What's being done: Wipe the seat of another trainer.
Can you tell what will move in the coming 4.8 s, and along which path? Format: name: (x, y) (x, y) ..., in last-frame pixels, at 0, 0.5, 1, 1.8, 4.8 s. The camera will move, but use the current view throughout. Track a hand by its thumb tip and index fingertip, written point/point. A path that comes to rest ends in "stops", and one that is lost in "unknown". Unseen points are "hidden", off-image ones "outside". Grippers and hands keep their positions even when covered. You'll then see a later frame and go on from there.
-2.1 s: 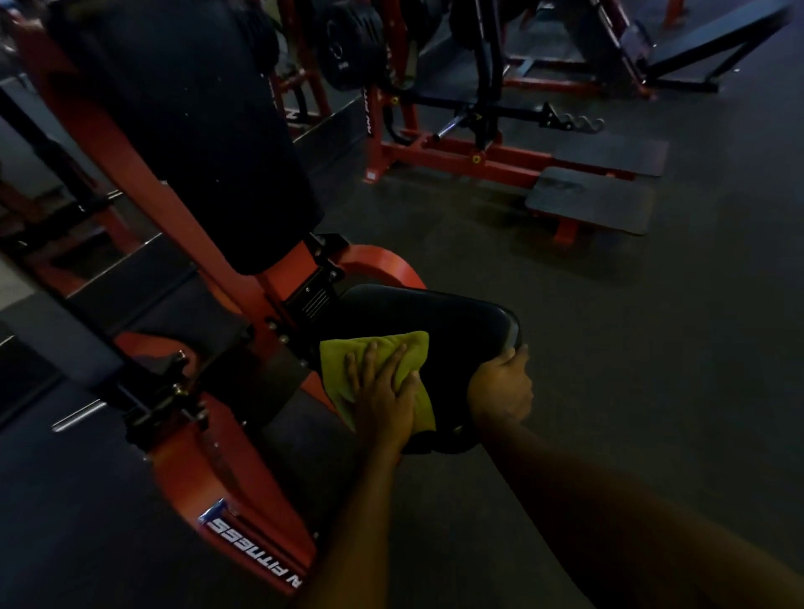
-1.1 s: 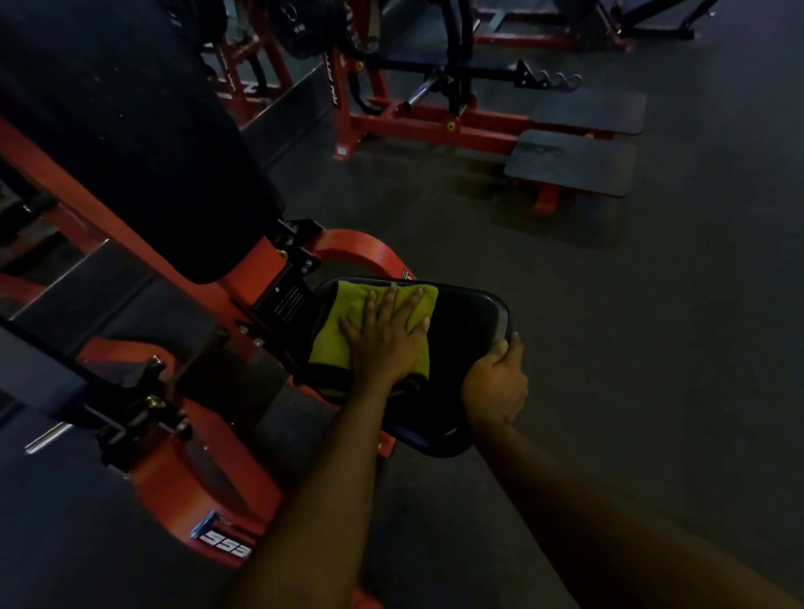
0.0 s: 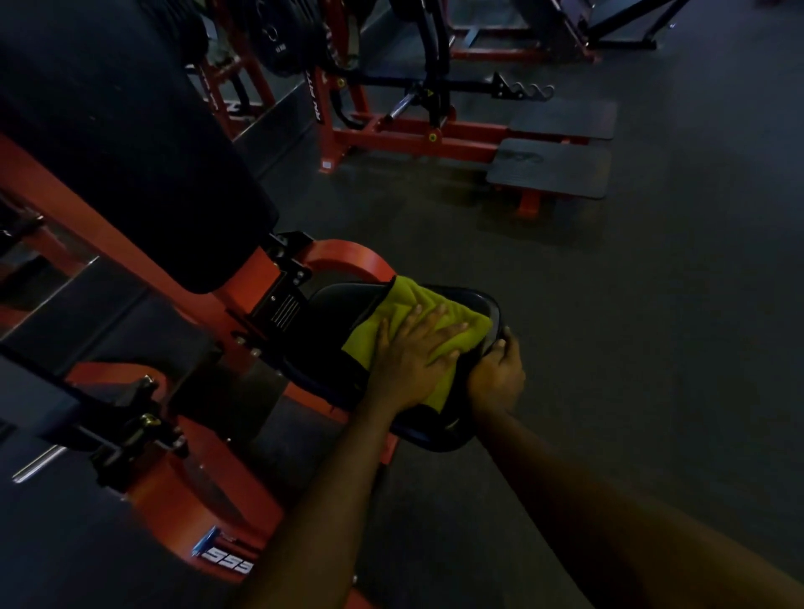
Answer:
yellow-green cleaning cloth: (416, 340) (320, 320) (415, 387) (464, 343) (306, 344)
left hand: (455, 352)/(463, 320) (359, 300)/(345, 283) (472, 370)/(453, 339) (364, 365)/(358, 353) unknown
right hand: (503, 341)/(506, 328) (503, 339)/(505, 325) (536, 388)/(526, 354) (402, 343)/(446, 299) (267, 376)/(260, 358)

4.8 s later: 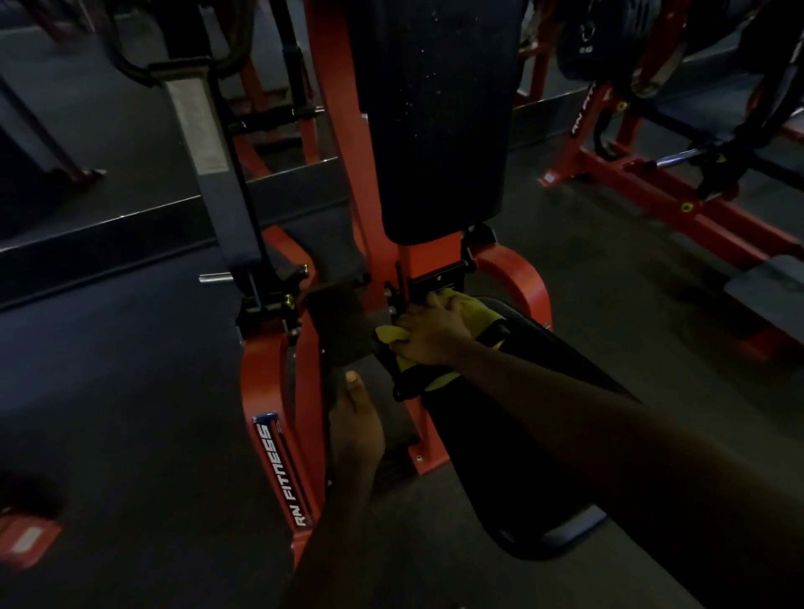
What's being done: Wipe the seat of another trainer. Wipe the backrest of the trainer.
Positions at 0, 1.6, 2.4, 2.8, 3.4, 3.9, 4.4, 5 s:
yellow-green cleaning cloth: (440, 339) (506, 515) (559, 501) (612, 463) (510, 345) (482, 377) (461, 221) outside
right hand: (392, 344)/(395, 323) (472, 530)/(465, 472) (555, 479)/(620, 479) (593, 423)/(629, 404) (459, 318)/(478, 298) (432, 363)/(439, 340) (482, 201)/(486, 168) outside

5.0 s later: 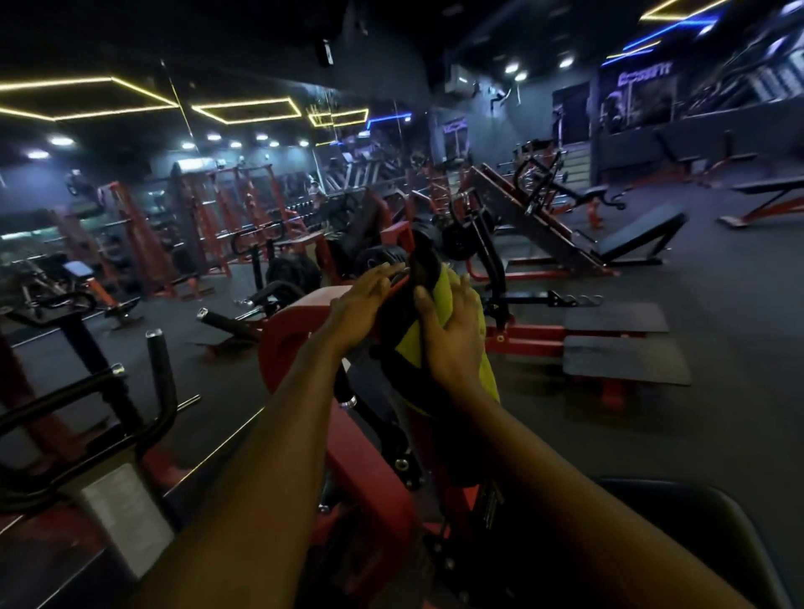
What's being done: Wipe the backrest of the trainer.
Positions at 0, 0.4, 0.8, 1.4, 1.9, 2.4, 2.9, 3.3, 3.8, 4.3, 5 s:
yellow-green cleaning cloth: (437, 337) (440, 322) (453, 301) (445, 336) (453, 349) (457, 320) (458, 320) (461, 310) (470, 330) (479, 356) (486, 374)
right hand: (423, 291)/(443, 269) (436, 276)/(448, 262) (445, 247)/(448, 256) (494, 292)/(484, 285) (429, 350)/(453, 300) (439, 294)/(449, 265) (449, 289)/(458, 264) (464, 257)/(450, 264) (470, 302)/(466, 287) (482, 328)/(473, 316) (491, 345)/(470, 347)

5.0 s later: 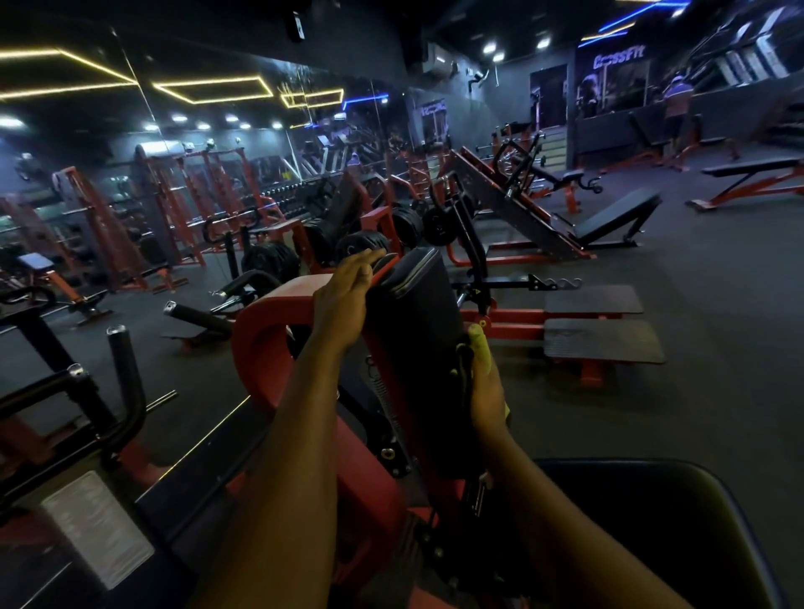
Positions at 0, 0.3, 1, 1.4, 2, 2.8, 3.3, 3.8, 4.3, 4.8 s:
yellow-green cleaning cloth: (475, 364) (479, 383) (445, 300) (481, 389) (479, 371) (498, 416) (498, 405) (487, 379) (488, 375) (475, 322)
right hand: (480, 334)/(458, 337) (487, 367)/(476, 352) (438, 289)/(437, 258) (483, 362)/(472, 347) (470, 363)/(473, 332) (500, 397)/(477, 407) (497, 385)/(477, 398) (480, 360)/(467, 366) (483, 359)/(467, 366) (472, 314)/(455, 320)

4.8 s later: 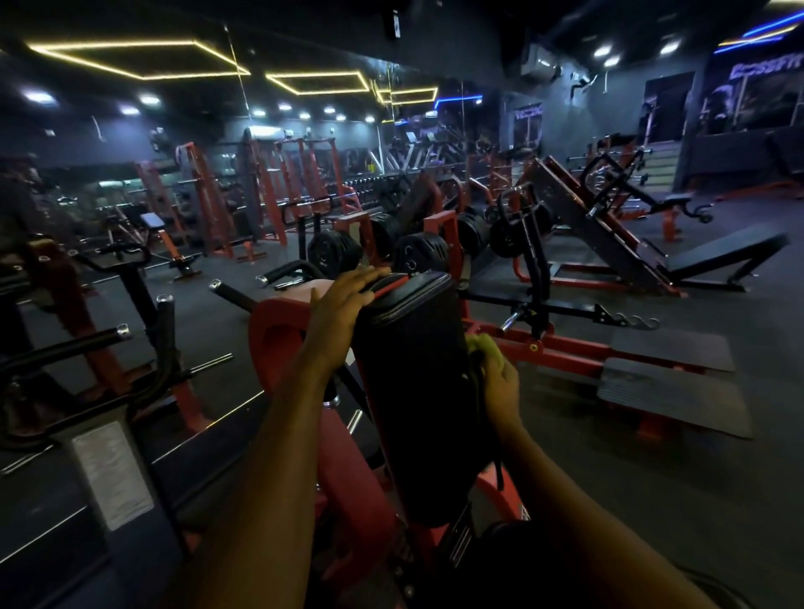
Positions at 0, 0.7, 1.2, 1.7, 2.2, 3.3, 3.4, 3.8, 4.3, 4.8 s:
yellow-green cleaning cloth: (482, 362) (480, 348) (463, 278) (418, 309) (417, 325) (419, 346) (396, 330) (394, 417) (404, 451) (386, 369)
left hand: (370, 290)/(391, 269) (371, 290)/(392, 268) (362, 289)/(381, 272) (340, 276)/(364, 268) (343, 281)/(369, 270) (343, 280)/(369, 268) stops
right hand: (480, 351)/(461, 355) (479, 337)/(460, 344) (464, 257)/(450, 277) (360, 262)/(386, 294) (372, 278)/(376, 294) (382, 271)/(382, 293) (356, 282)/(374, 291) (366, 429)/(384, 374) (360, 445)/(399, 406) (345, 345)/(376, 306)

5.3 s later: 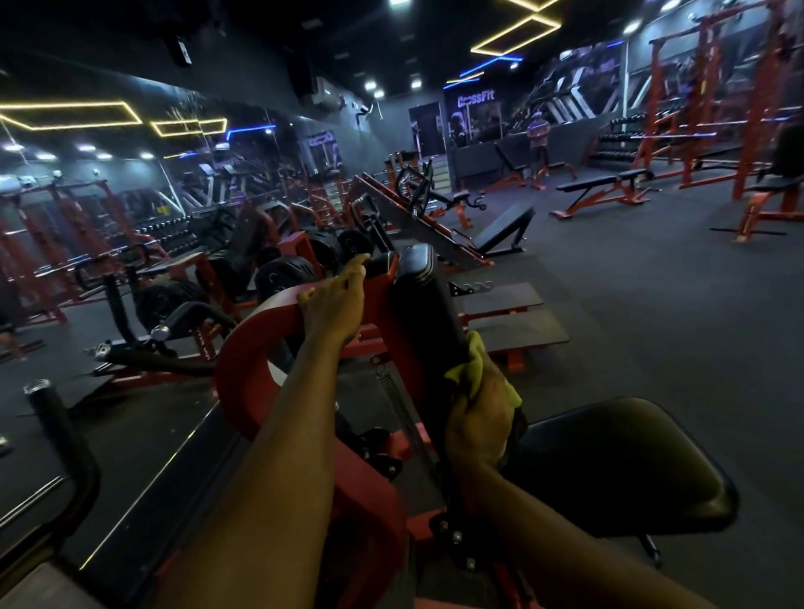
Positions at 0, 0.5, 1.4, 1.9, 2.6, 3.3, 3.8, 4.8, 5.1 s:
yellow-green cleaning cloth: (485, 392) (482, 399) (465, 319) (515, 403) (538, 372) (514, 414) (527, 403) (556, 384) (532, 390)
left hand: (353, 266)/(364, 249) (349, 267)/(362, 249) (349, 266)/(362, 249) (356, 263)/(359, 257) (477, 308)/(484, 315) (512, 340)/(503, 324) (427, 369)/(423, 377) (405, 366)/(402, 365) (379, 339)/(372, 354)
right hand: (470, 372)/(483, 342) (457, 396)/(483, 362) (460, 294)/(447, 308) (499, 368)/(487, 371) (549, 301)/(535, 299) (565, 366)/(560, 356) (578, 290)/(600, 301) (672, 270)/(664, 271) (640, 292)/(641, 286)

